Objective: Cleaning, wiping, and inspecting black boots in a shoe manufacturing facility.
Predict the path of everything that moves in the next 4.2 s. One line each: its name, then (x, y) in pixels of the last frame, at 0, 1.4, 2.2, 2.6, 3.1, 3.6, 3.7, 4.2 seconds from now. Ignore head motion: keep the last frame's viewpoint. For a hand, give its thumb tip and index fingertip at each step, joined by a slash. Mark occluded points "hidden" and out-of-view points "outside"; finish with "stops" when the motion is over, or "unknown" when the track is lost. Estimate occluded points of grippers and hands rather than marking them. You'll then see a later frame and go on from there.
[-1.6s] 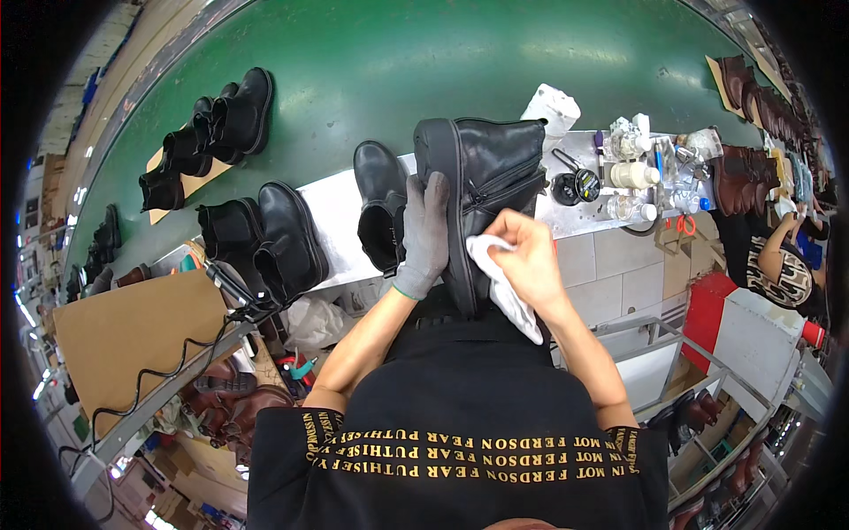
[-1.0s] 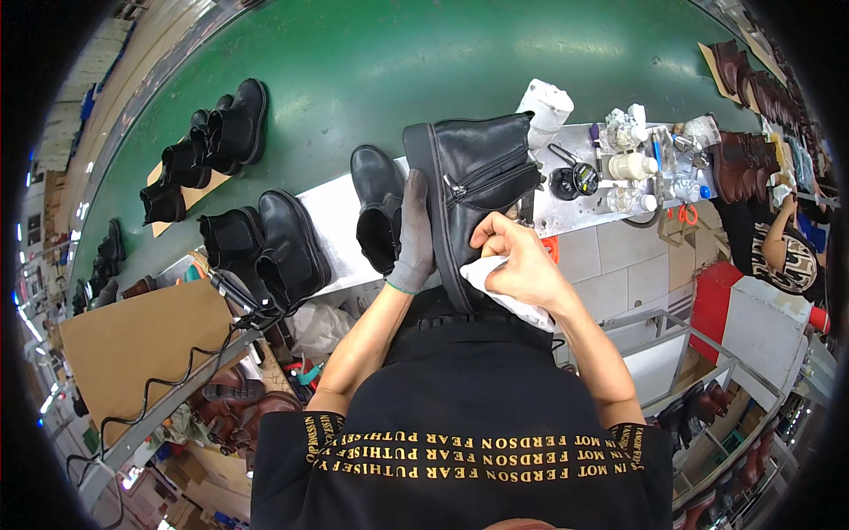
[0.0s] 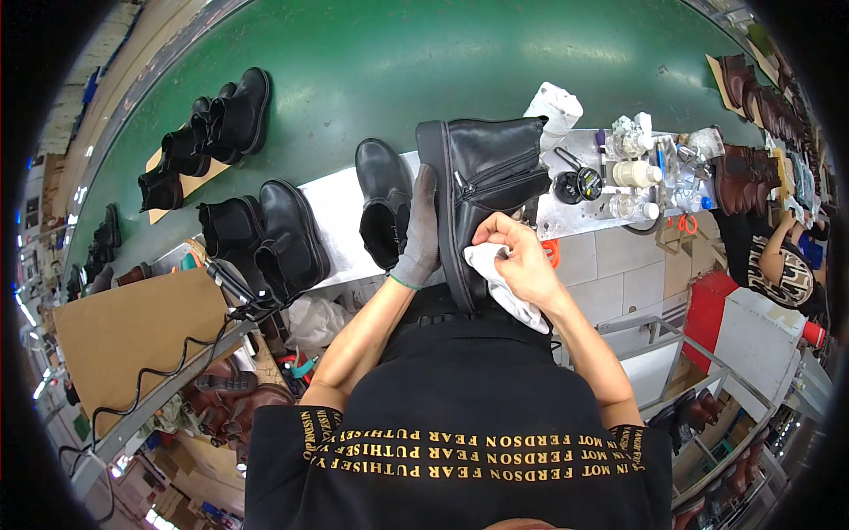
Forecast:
white wiping cloth: (503, 288) (505, 293) (505, 289) (502, 288) (497, 290) (501, 306) (500, 300) (504, 317)
right hand: (486, 261)/(481, 244) (489, 266)/(479, 246) (486, 262)/(478, 243) (484, 260)/(479, 241) (483, 270)/(477, 255) (480, 279)/(481, 275) (479, 278)/(480, 273) (481, 294)/(483, 286)

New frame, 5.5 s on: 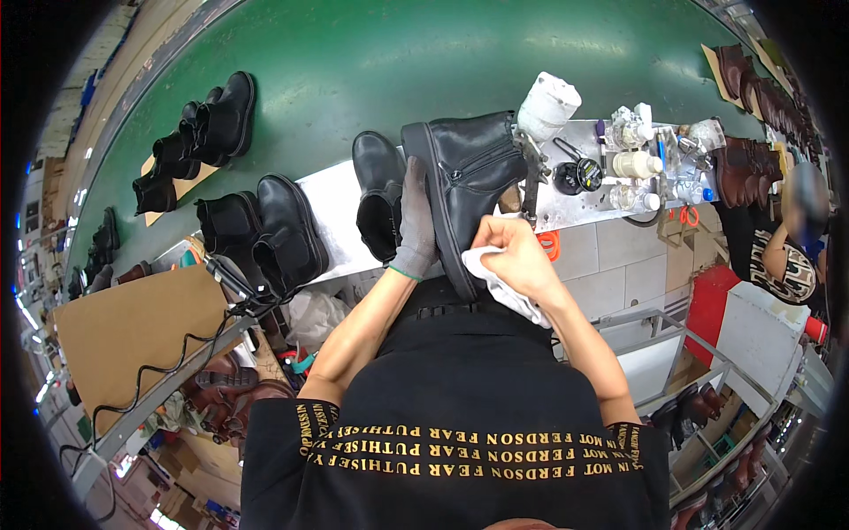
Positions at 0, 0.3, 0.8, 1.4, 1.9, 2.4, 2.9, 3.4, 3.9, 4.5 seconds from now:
black zippered ankle boot: (462, 188) (443, 163) (427, 125) (450, 149) (469, 172) (482, 193) (485, 188) stops
white wiping cloth: (504, 290) (517, 296) (581, 301) (581, 270) (629, 244) (497, 295) (495, 289) stops
small clear plastic bottle: (633, 199) (633, 199) (633, 199) (637, 228) (635, 198) stops
left hand: (412, 165)/(446, 161) (386, 141)/(434, 134) (370, 109)/(421, 97) (393, 127)/(450, 121) (414, 139)/(458, 137) (434, 161)/(470, 163) (438, 156)/(472, 160) (445, 161)/(474, 166) (443, 167)/(467, 166) (451, 181)/(446, 160)
right hand: (482, 266)/(481, 262) (509, 275)/(504, 268) (617, 257)/(618, 239) (608, 259)/(620, 236) (650, 207)/(653, 193) (481, 273)/(470, 256) (469, 265)/(471, 247) (476, 263)/(473, 244) (466, 267)/(473, 246) (466, 253)/(479, 240)

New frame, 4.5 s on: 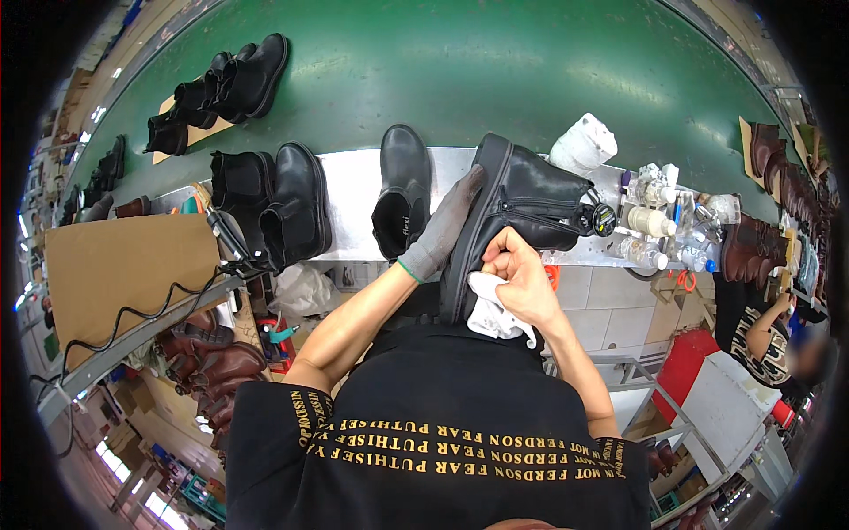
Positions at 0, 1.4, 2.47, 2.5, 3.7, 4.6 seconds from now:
white wiping cloth: (495, 310) (492, 312) (490, 311) (490, 309) (490, 327) (492, 316)
right hand: (477, 271)/(492, 261) (475, 276)/(490, 269) (472, 276)/(487, 269) (472, 273)/(487, 267) (477, 286)/(487, 289) (482, 279)/(490, 283)

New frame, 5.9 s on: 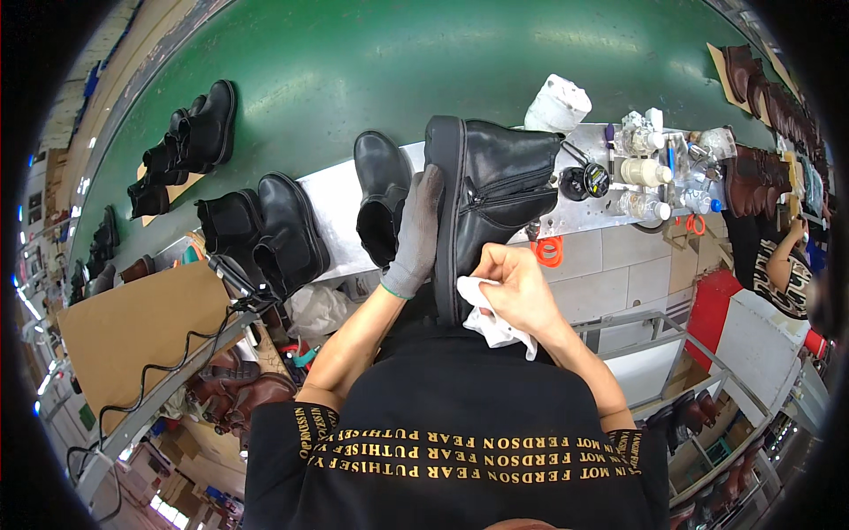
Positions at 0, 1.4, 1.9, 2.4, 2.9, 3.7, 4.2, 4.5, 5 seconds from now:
white wiping cloth: (495, 321) (492, 314) (496, 317) (494, 311) (491, 310) (490, 308) (485, 308) (488, 309) (480, 303)
left hand: (446, 200)/(435, 164) (438, 179)/(456, 173) (443, 181)/(462, 174) (433, 169)/(464, 163) (429, 171)/(459, 167) (437, 176)/(455, 166) (447, 180)/(455, 163) (447, 176)/(460, 165) (438, 174)/(453, 163)
right hand: (471, 283)/(478, 285) (464, 277)/(480, 280) (463, 288)/(484, 288) (470, 277)/(477, 269) (465, 276)/(476, 270) (467, 272)/(478, 267) (457, 269)/(475, 266) (459, 272)/(475, 266) (465, 267)/(476, 264)

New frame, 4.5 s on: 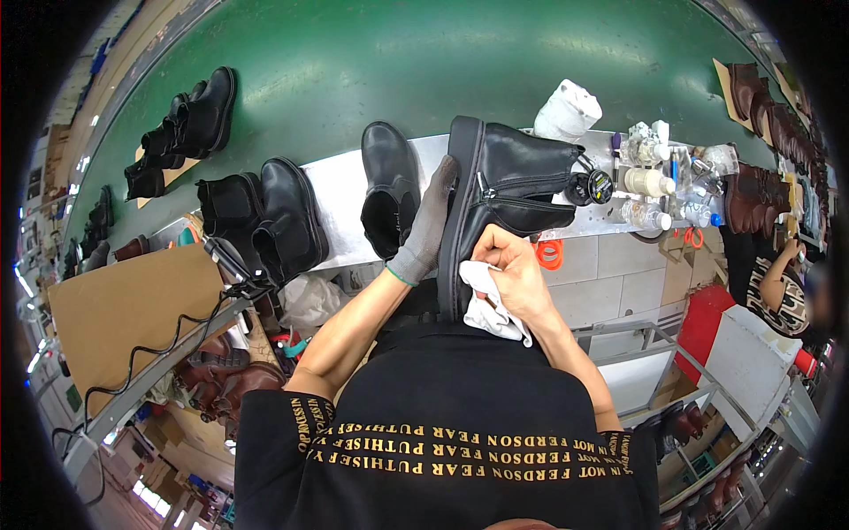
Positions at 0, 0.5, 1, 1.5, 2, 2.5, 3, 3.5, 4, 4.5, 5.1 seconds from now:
black zippered ankle boot: (500, 196) (498, 195) (490, 190) (472, 179) (469, 183) (466, 181) (474, 173) (470, 182) (469, 174) (475, 179) (464, 176)
white wiping cloth: (490, 306) (482, 300) (481, 296) (498, 297) (502, 305) (508, 316) (557, 288) (621, 238) (638, 266) (611, 251) (509, 311)
small clear plastic bottle: (645, 216) (645, 216) (645, 216) (645, 216) (645, 216) (645, 216) (645, 216) (665, 220) (720, 272) (640, 216) (651, 223)
left hand: (456, 172)/(469, 162) (447, 168)/(462, 159) (438, 164)/(458, 158) (439, 188)/(418, 154) (439, 202)/(418, 163) (437, 194)/(420, 159) (410, 162)/(427, 147) (419, 166)/(428, 152) (420, 164)/(420, 139) (421, 164)/(439, 146) (426, 188)/(416, 160)
right hand: (463, 268)/(479, 263) (469, 264)/(481, 261) (470, 256)/(481, 252) (474, 247)/(488, 252) (483, 266)/(489, 267) (490, 288)/(492, 285) (587, 298)/(580, 298) (658, 229)/(656, 218) (662, 279)/(685, 275) (653, 229)/(652, 216) (488, 239)/(498, 246)

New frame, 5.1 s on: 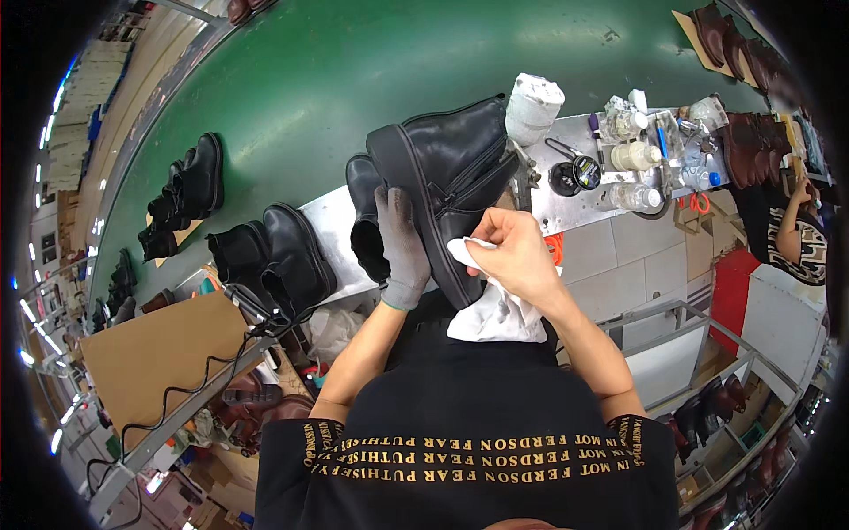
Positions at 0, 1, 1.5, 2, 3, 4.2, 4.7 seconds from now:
black zippered ankle boot: (442, 189) (447, 191) (445, 192) (446, 194) (455, 194) stops
left hand: (407, 208)/(394, 184) (418, 219)/(402, 192) (416, 212)/(395, 185) (409, 203)/(413, 192) (409, 200)/(416, 180) (402, 191)/(423, 176) (414, 192)/(428, 182)
right hand: (464, 246)/(476, 251) (471, 266)/(482, 271) (465, 272)/(477, 275) (462, 269)/(474, 271) (465, 275)/(483, 279) (466, 274)/(479, 267) (468, 279)/(479, 271)

